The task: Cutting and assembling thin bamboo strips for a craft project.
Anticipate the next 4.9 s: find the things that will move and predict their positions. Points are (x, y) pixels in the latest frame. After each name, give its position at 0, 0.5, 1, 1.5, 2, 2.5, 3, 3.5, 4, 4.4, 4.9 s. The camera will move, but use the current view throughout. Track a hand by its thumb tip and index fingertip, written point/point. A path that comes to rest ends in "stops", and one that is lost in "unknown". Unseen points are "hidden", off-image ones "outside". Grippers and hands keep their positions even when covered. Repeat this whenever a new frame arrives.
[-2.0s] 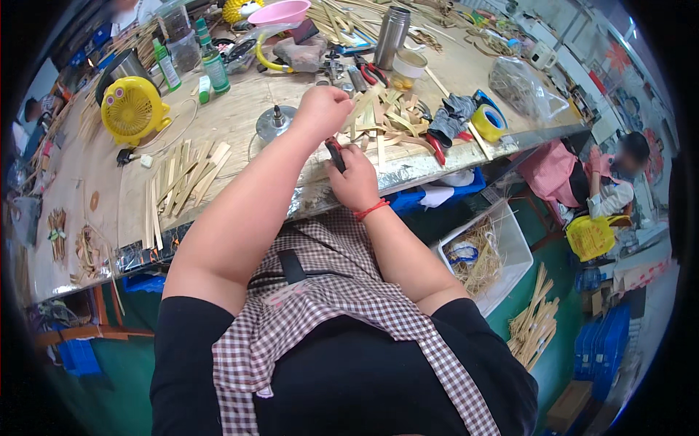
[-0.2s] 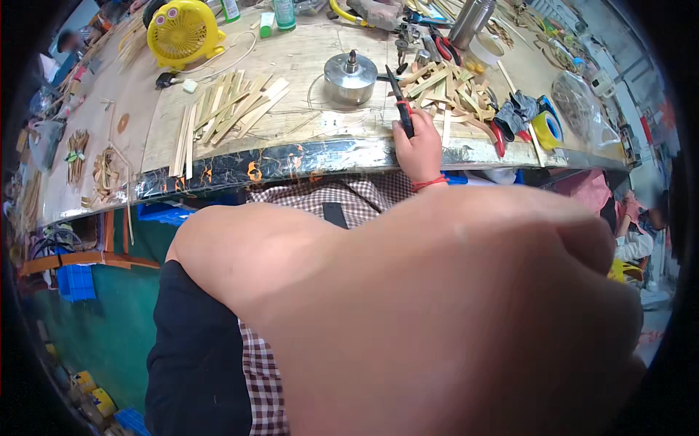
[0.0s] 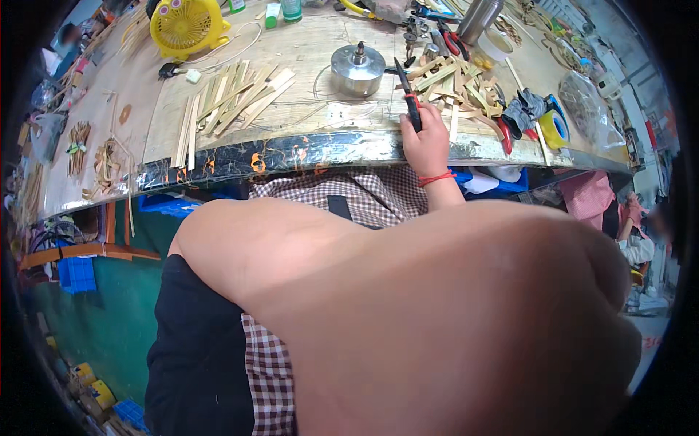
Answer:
thin bamboo strip: hidden hidden hidden hidden hidden hidden (247, 93) (299, 68) (356, 39) (333, 43) (348, 41)
left hand: (449, 247)/(470, 229) (439, 244)/(453, 232) (411, 247)/(421, 242) (435, 198)/(441, 200) (362, 126)/(356, 127) (350, 115)/(352, 108) (245, 109)/(241, 105) (286, 77)/(282, 73) (344, 44)/(339, 40) (318, 50)/(314, 46) (335, 48)/(330, 44)

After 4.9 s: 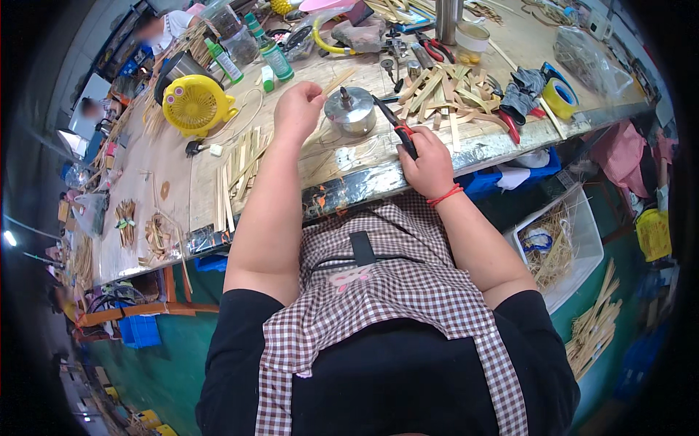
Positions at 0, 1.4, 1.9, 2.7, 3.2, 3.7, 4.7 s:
red and black needle-nose pliers: (400, 128) (397, 127) (397, 128) (398, 127) (399, 127) (399, 128) (386, 110)
thin bamboo strip: (333, 86) (320, 96) (332, 87) (335, 84) (328, 87) (329, 90) (334, 88)
left hand: (323, 96)/(319, 94) (310, 106)/(306, 102) (322, 100)/(318, 96) (324, 94)/(320, 91) (316, 101)/(312, 98) stops
right hand: (400, 148)/(408, 141) (397, 150)/(406, 140) (400, 150)/(408, 140) (400, 149)/(408, 139) (400, 149)/(407, 141) (401, 149)/(407, 141) (388, 126)/(386, 127)

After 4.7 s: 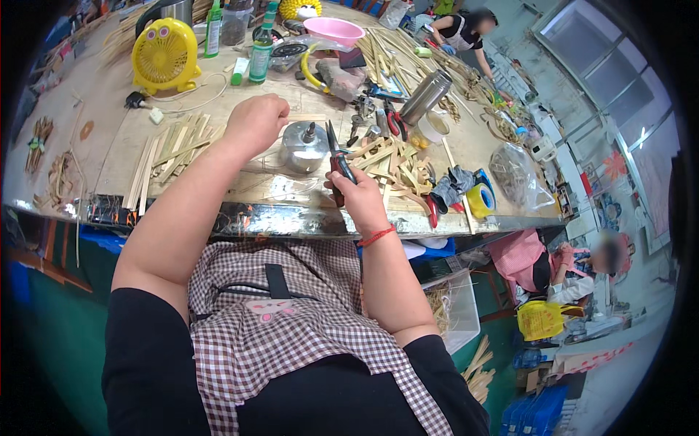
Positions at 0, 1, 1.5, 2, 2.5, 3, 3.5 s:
left hand: (283, 119)/(280, 117) (287, 120)/(285, 116) (276, 124)/(271, 118) (286, 127)/(280, 123) (291, 121)/(283, 121) (277, 129)/(267, 130) (283, 124)/(278, 118)
right hand: (333, 174)/(330, 174) (340, 159)/(339, 167) (339, 148)/(338, 168) (356, 148)/(344, 167) (362, 152)/(355, 172) (338, 152)/(327, 163) (352, 151)/(345, 171)

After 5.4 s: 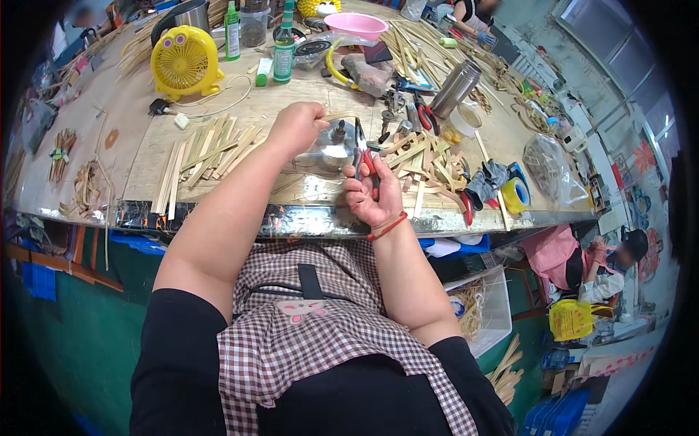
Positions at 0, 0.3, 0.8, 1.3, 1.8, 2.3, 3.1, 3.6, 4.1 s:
red and black needle-nose pliers: (363, 155) (369, 150) (365, 154) (364, 157) (410, 173) (409, 172) (409, 172) (403, 174) (401, 172)
thin bamboo strip: (337, 116) (338, 114) (339, 117) (334, 121) (317, 166) (327, 191) (332, 190) stops
left hand: (327, 124)/(321, 121) (324, 124)/(318, 119) (327, 129)/(321, 126) (319, 133)/(312, 128) (300, 174)/(298, 168) (309, 196)/(306, 195) stops
right hand: (379, 154)/(370, 169) (386, 150)/(378, 169) (383, 157)/(371, 172) (382, 155)/(372, 172) (411, 179)/(400, 186) (404, 184)/(396, 191) (405, 185)/(397, 193) (396, 189)/(393, 193) (393, 187)/(392, 194)

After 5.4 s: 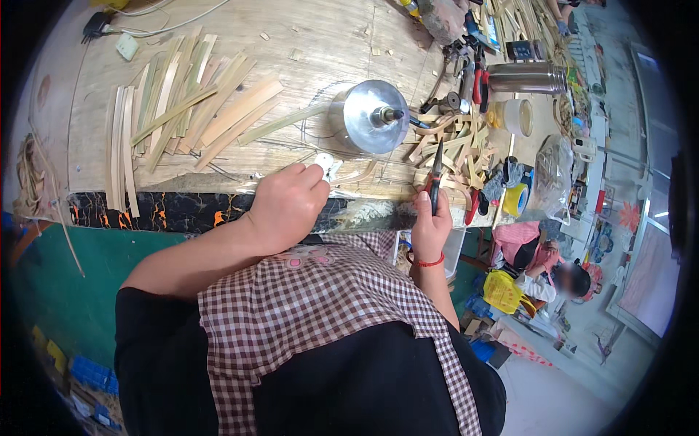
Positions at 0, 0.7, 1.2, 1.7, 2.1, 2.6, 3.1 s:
red and black needle-nose pliers: (434, 178) (431, 179) (418, 187) (423, 185) stops
thin bamboo strip: (354, 179) (354, 182) (355, 194) (350, 202) (347, 180) (351, 182) (353, 180)
left hand: (317, 197)/(314, 198) (318, 200)/(315, 201) (316, 204)/(329, 196) (319, 204)/(329, 199) (317, 191)/(314, 190) (316, 199)/(313, 201) (318, 203)/(315, 201)
right hand: (424, 194)/(421, 191) (419, 199)/(421, 200) (403, 206)/(427, 191) (371, 207)/(382, 202) (410, 197)/(413, 196) (374, 187)/(377, 173) (379, 185)/(379, 170)

